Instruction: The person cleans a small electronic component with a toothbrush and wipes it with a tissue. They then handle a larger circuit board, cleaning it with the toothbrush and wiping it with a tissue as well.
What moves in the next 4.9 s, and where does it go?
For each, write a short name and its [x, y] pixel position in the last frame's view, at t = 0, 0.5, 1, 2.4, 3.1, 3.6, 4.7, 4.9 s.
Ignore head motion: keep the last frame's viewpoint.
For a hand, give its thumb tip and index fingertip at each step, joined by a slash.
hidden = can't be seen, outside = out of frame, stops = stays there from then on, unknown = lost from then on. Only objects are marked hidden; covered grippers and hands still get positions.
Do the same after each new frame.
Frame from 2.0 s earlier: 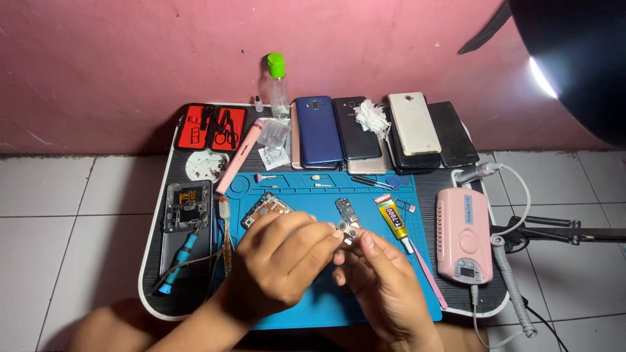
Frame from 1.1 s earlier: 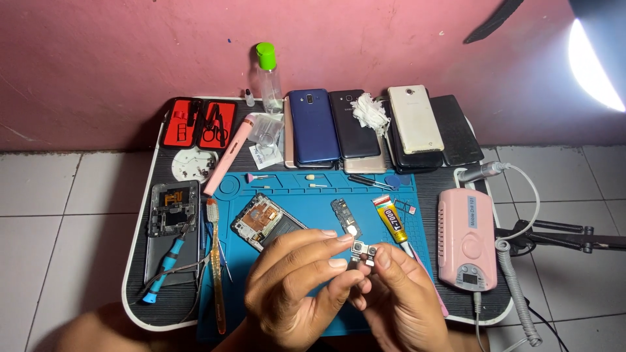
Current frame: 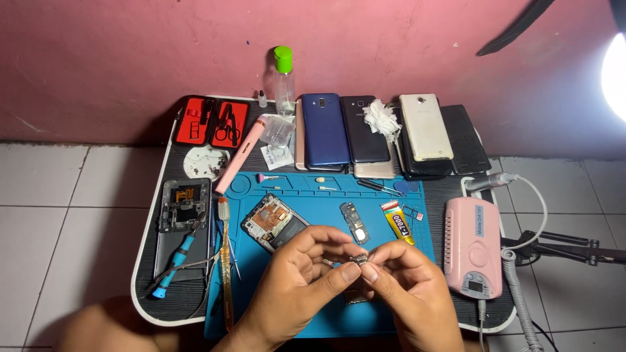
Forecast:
small dual-lens camera module: [359, 260] [340, 254] [350, 270] [261, 247] [380, 253] [374, 258] [359, 250] [359, 251]
translucent orange toothbrush: [226, 262] [226, 262] [226, 262] [319, 232] [435, 254] [432, 254] [420, 255] [422, 260]
left hand: [355, 268]/[351, 243] [348, 263]/[345, 249] [352, 285]/[356, 261] [244, 246]/[279, 233] [377, 250]/[364, 237] [371, 254]/[349, 243] [350, 246]/[337, 238] [350, 245]/[337, 237]
right hand: [366, 268]/[370, 271] [353, 275]/[359, 248] [352, 287]/[361, 266] [342, 275]/[334, 248] [449, 274]/[439, 259] [444, 268]/[430, 256] [431, 273]/[420, 256] [433, 276]/[422, 261]

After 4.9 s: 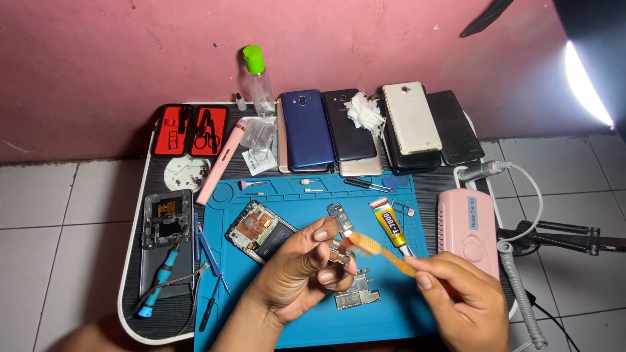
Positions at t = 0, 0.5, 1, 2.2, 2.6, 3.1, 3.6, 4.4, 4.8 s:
small dual-lens camera module: [339, 255] [305, 323] [131, 341] [326, 274] [350, 252] [338, 243] [315, 253] [338, 258] [339, 262]
translucent orange toothbrush: [399, 263] [305, 234] [187, 258] [193, 268] stops
crumpled white tissue: [365, 112] [365, 112] [365, 112] [365, 112] [365, 112] [365, 112] [356, 107] [380, 257] [370, 255]
left hand: [328, 250]/[319, 241] [285, 332]/[284, 300] outside/[133, 315] [333, 294]/[314, 273] [350, 283]/[339, 238] [328, 257]/[331, 230] [300, 250]/[291, 240] [324, 254]/[310, 234] [331, 251]/[315, 232]
right hand: [419, 275]/[408, 259] [336, 274]/[324, 267] [188, 314]/[194, 285] [343, 259]/[339, 275] [358, 241]/[352, 252] [352, 232]/[350, 247] [347, 125]/[372, 106] [395, 272]/[379, 254] [379, 266]/[362, 251]

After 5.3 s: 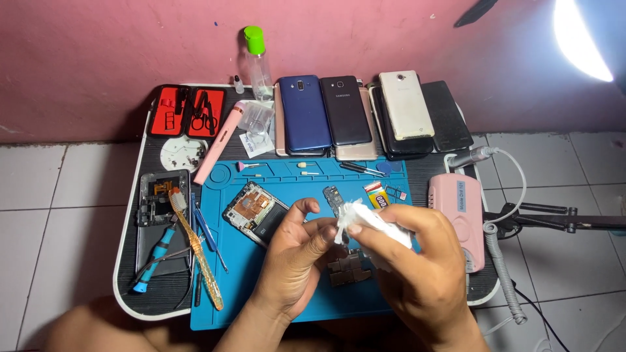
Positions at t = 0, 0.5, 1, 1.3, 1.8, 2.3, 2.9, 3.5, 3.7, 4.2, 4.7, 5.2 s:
small dual-lens camera module: [334, 235] [327, 230] [320, 225] [319, 230] [355, 249] [376, 245] [379, 199] [354, 211] [348, 211] [347, 218] [350, 225] [352, 241]
crumpled white tissue: [372, 228] [365, 224] [352, 111] [362, 117] stops
phone main circuit board: [348, 269] [348, 269] [348, 269] [348, 269] [348, 269] [348, 269] [333, 247] [324, 235] [328, 237] [330, 246] [342, 249] [330, 255]
left hand: [332, 229]/[317, 213] [325, 227]/[310, 210] [308, 226]/[297, 215] [305, 232]/[293, 225] [347, 257]/[337, 235] [344, 292]/[325, 263] [319, 266]/[308, 249] [317, 256]/[316, 259] [322, 260]/[325, 261] [329, 242]/[329, 224] [340, 239]/[348, 215] [342, 247]/[354, 241]
right hand: [374, 240]/[357, 228] [366, 244]/[350, 224] [361, 132]/[364, 112] [366, 159]/[364, 153] [367, 249]/[361, 264] [388, 252]/[377, 248] [394, 204]/[383, 207] [367, 220]/[356, 222] [360, 219]/[347, 220] [360, 223]/[349, 226] [361, 231]/[351, 238] [362, 233]/[351, 247]

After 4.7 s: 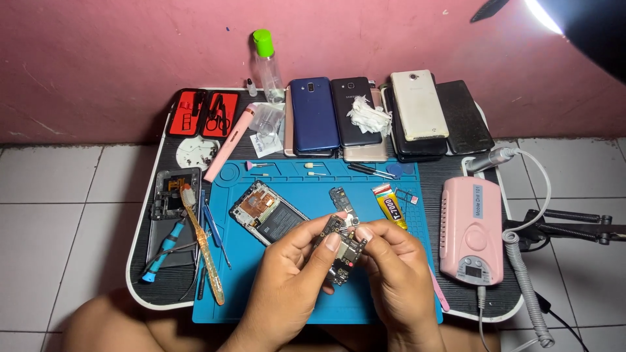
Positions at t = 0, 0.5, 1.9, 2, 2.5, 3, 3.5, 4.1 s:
small dual-lens camera module: [350, 226] [354, 243] [352, 237] [351, 237] hidden hidden hidden hidden
phone main circuit board: [340, 249] [328, 255] [338, 253] [337, 253] [331, 251] [335, 242] stops
left hand: [336, 238]/[348, 215] [336, 245]/[351, 241] [334, 241]/[346, 225] [333, 241]/[344, 226] [337, 243]/[345, 224] [341, 231]/[347, 221] [341, 229]/[349, 220] [339, 228]/[349, 214]

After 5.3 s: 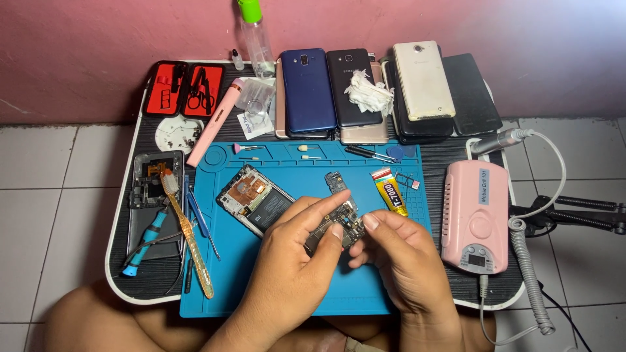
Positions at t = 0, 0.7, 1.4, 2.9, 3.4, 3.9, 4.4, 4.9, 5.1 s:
left hand: [336, 226]/[350, 192] [336, 223]/[351, 193] [341, 219]/[351, 191] [345, 215]/[352, 188] [343, 214]/[349, 189] [346, 213]/[351, 189] [346, 215]/[355, 188] [349, 215]/[364, 192] [352, 216]/[365, 194]

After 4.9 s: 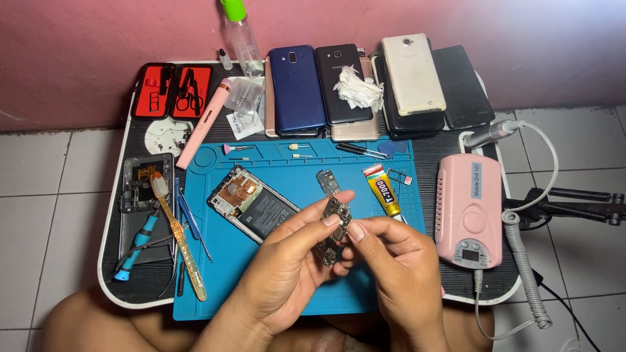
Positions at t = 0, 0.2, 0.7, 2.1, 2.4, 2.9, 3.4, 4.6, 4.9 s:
phone main circuit board: [332, 231] [332, 231] [332, 231] [334, 221] [337, 237] [347, 244] [330, 243] [332, 235] [332, 236]
left hand: [338, 218]/[355, 194] [341, 219]/[356, 195] [341, 217]/[357, 196] [322, 212]/[325, 194] [320, 233]/[327, 203] [325, 220]/[345, 222] [322, 225]/[332, 226] [326, 246]/[318, 191] [326, 249]/[318, 193]
right hand: [354, 230]/[348, 232] [355, 229]/[347, 232] [353, 228]/[346, 232] [358, 223]/[351, 200] [366, 228]/[351, 205] [375, 232]/[363, 214] [356, 245]/[357, 232] [349, 258]/[357, 238] [350, 266]/[354, 245]

